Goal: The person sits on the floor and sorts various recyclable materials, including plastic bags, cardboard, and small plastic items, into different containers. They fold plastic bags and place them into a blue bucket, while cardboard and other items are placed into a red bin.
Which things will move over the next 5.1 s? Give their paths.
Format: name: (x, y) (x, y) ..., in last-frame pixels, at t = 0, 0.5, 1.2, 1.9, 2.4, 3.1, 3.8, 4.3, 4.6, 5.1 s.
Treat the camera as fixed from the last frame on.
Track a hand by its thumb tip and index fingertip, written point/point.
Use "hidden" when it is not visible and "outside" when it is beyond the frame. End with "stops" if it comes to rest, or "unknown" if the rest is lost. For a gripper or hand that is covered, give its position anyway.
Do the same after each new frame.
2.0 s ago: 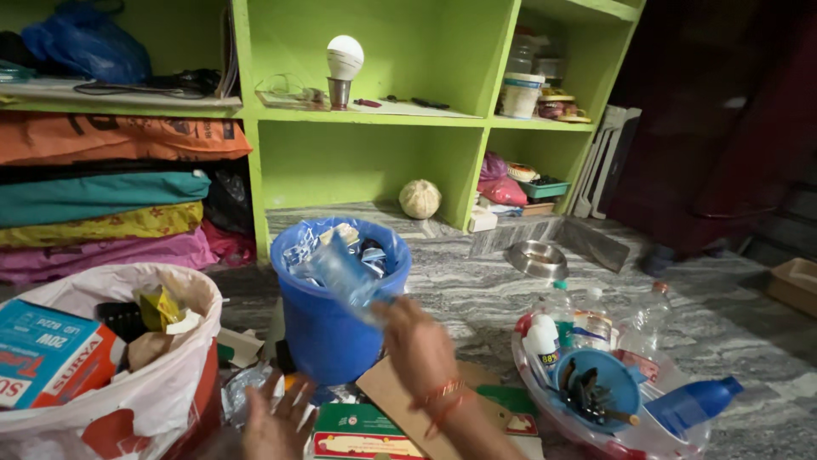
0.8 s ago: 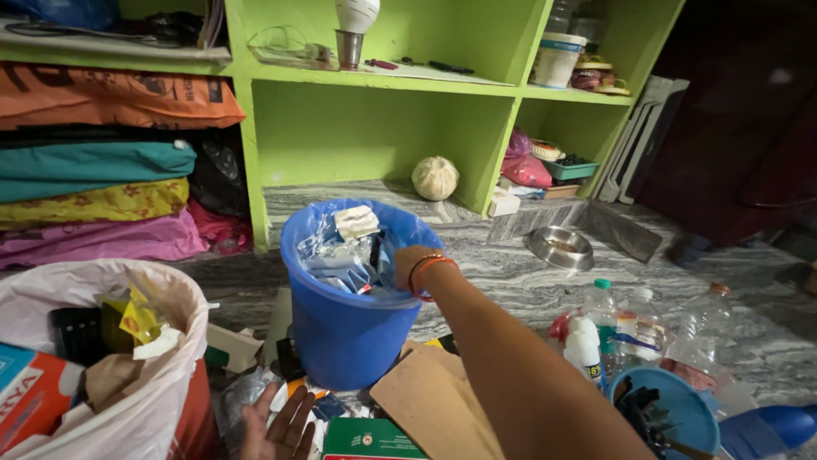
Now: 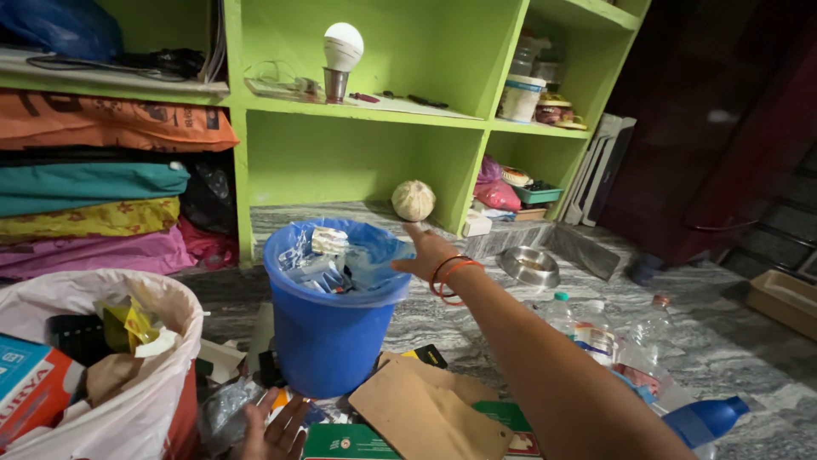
clear folded plastic bag: (366, 267) (346, 262) (346, 265) (359, 268) stops
left hand: (244, 405)/(272, 395) (241, 407)/(269, 396) (235, 413)/(265, 401) (279, 437)/(282, 429) (334, 459)/(330, 452) outside/(382, 442) outside outside outside outside
right hand: (394, 268)/(406, 224) (350, 283)/(372, 279) (346, 284)/(372, 255) (357, 389)/(358, 386) outside outside outside outside outside outside

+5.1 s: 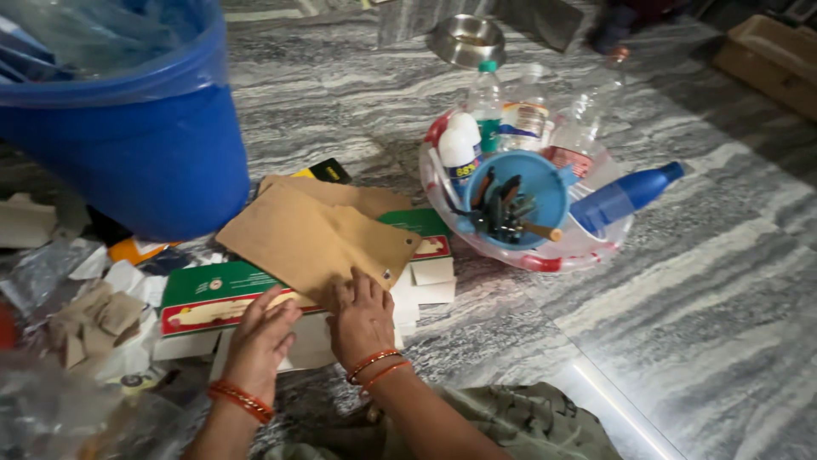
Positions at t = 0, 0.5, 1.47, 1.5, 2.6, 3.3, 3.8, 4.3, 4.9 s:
large brown cardboard sheet with eyelets: (317, 243) (317, 243) (315, 259) (315, 257) (374, 206) (385, 218) stops
left hand: (286, 311)/(279, 291) (281, 307)/(279, 292) (287, 314)/(285, 297) (286, 315)/(284, 297) (272, 308)/(263, 297) (260, 310)/(245, 297) (216, 299)/(202, 284) (118, 295)/(167, 262) (105, 295)/(162, 260)
right hand: (330, 322)/(338, 283) (324, 325)/(331, 304) (381, 289)/(405, 278) (381, 289)/(406, 279) (402, 244)/(402, 239) (422, 256)/(422, 247) (371, 269)/(366, 253) (240, 251)/(236, 247) (230, 262)/(227, 255)

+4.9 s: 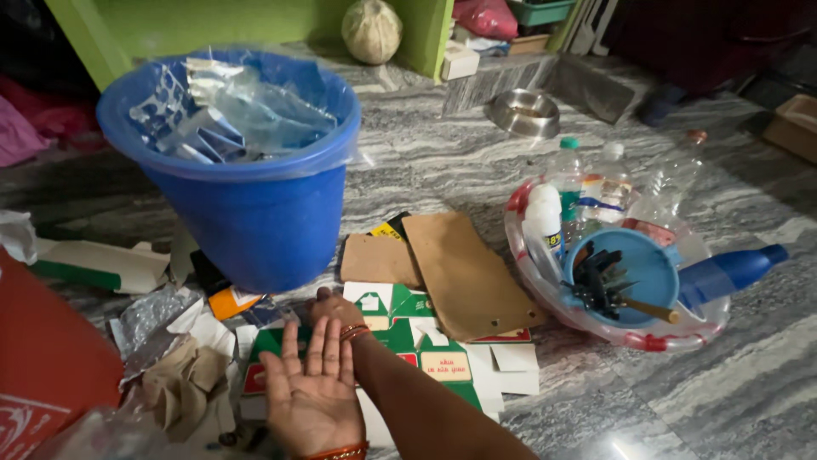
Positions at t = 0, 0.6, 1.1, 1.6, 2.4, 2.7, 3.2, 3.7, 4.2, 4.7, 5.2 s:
flattened green, red and white carton: (389, 364) (389, 364) (392, 369) (396, 397) (411, 416) (406, 411) (422, 423) (442, 443) (426, 440) stops
left hand: (257, 359)/(292, 321) (258, 357)/(293, 319) (247, 375)/(266, 347) (243, 391)/(255, 386) (250, 387)/(266, 371) (248, 384)/(266, 370) (249, 386)/(265, 368) (249, 386)/(255, 373) (250, 385)/(256, 368) (239, 385)/(254, 368) (234, 391)/(242, 374)
right hand: (319, 317)/(315, 309) (318, 318)/(317, 304) (324, 307)/(327, 302) (351, 359)/(340, 347) (392, 305)/(382, 306) (394, 297)/(390, 300) (407, 332)/(403, 336) (422, 359)/(410, 359) (379, 332)/(385, 330) (293, 318)/(303, 307) (325, 325)/(335, 325)

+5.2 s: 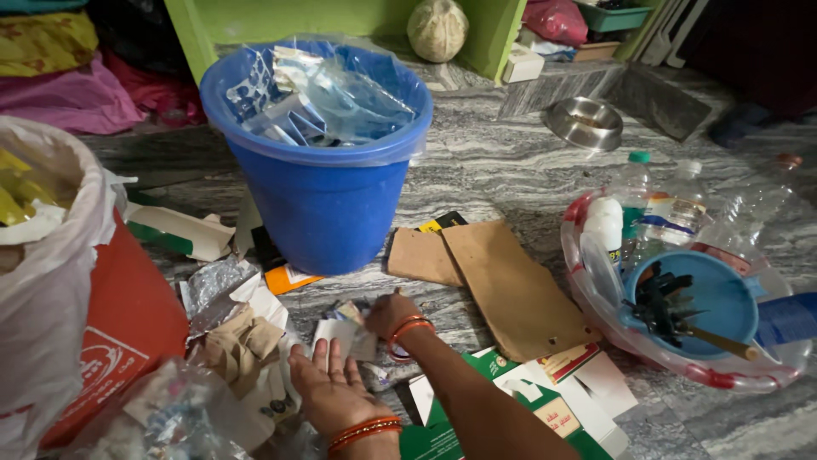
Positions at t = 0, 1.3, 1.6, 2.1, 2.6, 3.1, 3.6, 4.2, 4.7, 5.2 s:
small silver foil blister pack: hidden (372, 303) (375, 285) (360, 259) (329, 129) (333, 141) (333, 134) (327, 137) hidden hidden
left hand: (291, 362)/(296, 348) (317, 322)/(309, 289) (287, 321)/(281, 274) (255, 328)/(256, 277) (203, 282)/(213, 245) (210, 280)/(214, 244) (221, 282)/(226, 250) (218, 287)/(224, 251) (218, 287)/(220, 254) (234, 294)/(239, 263)
right hand: (367, 311)/(375, 312) (382, 290)/(388, 291) (394, 285)/(395, 293) (381, 255)/(374, 252) (343, 126)/(342, 126) (335, 147)/(337, 142) (358, 135)/(352, 134) (363, 148)/(345, 137) (354, 163)/(297, 128) (314, 196)/(288, 114)

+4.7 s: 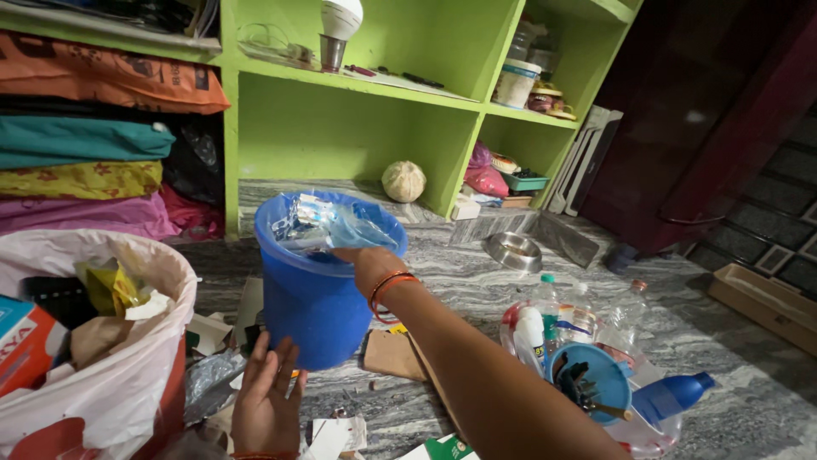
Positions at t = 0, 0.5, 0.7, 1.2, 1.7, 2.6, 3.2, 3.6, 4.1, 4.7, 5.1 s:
left hand: (270, 354)/(264, 334) (273, 364)/(271, 343) (300, 370)/(297, 352) (407, 432)/(398, 406) (392, 452)/(393, 429) outside (546, 402)/(540, 393) (599, 385)/(587, 382) (465, 399)/(460, 394) (309, 452)/(328, 436) (208, 440)/(249, 410)
right hand: (366, 272)/(329, 248) (341, 292)/(328, 240) (356, 310)/(342, 265) (448, 409)/(438, 397) outside outside (545, 418)/(538, 420) (622, 363)/(609, 346) (600, 378)/(583, 364) (486, 427)/(471, 412) outside/(419, 434)

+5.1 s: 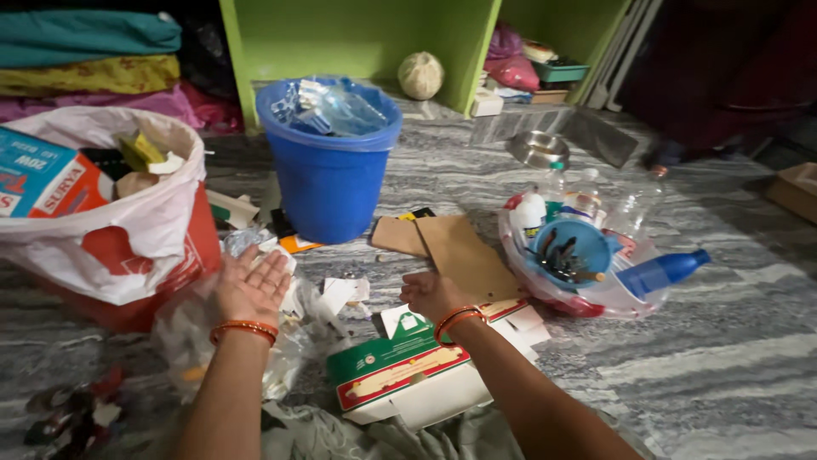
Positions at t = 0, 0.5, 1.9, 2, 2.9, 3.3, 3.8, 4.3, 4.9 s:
large brown cardboard sheet with eyelets: (463, 258) (463, 258) (463, 258) (463, 258) (464, 255) (464, 251) (429, 241) (424, 247) (309, 111)
left hand: (222, 254)/(257, 246) (188, 267)/(207, 264) (291, 229)/(293, 222) (310, 236)/(311, 229) (359, 261)/(359, 262) (360, 254)/(364, 250) (354, 283)/(355, 275) (377, 267)/(368, 224) (208, 87)/(229, 101)
right hand: (411, 298)/(404, 281) (352, 299)/(345, 288) (329, 151)/(319, 112) (347, 157)/(341, 119) (439, 274)/(449, 252) (437, 264)/(449, 244) (452, 237)/(447, 219) (420, 228)/(422, 221) (295, 124)/(280, 109)

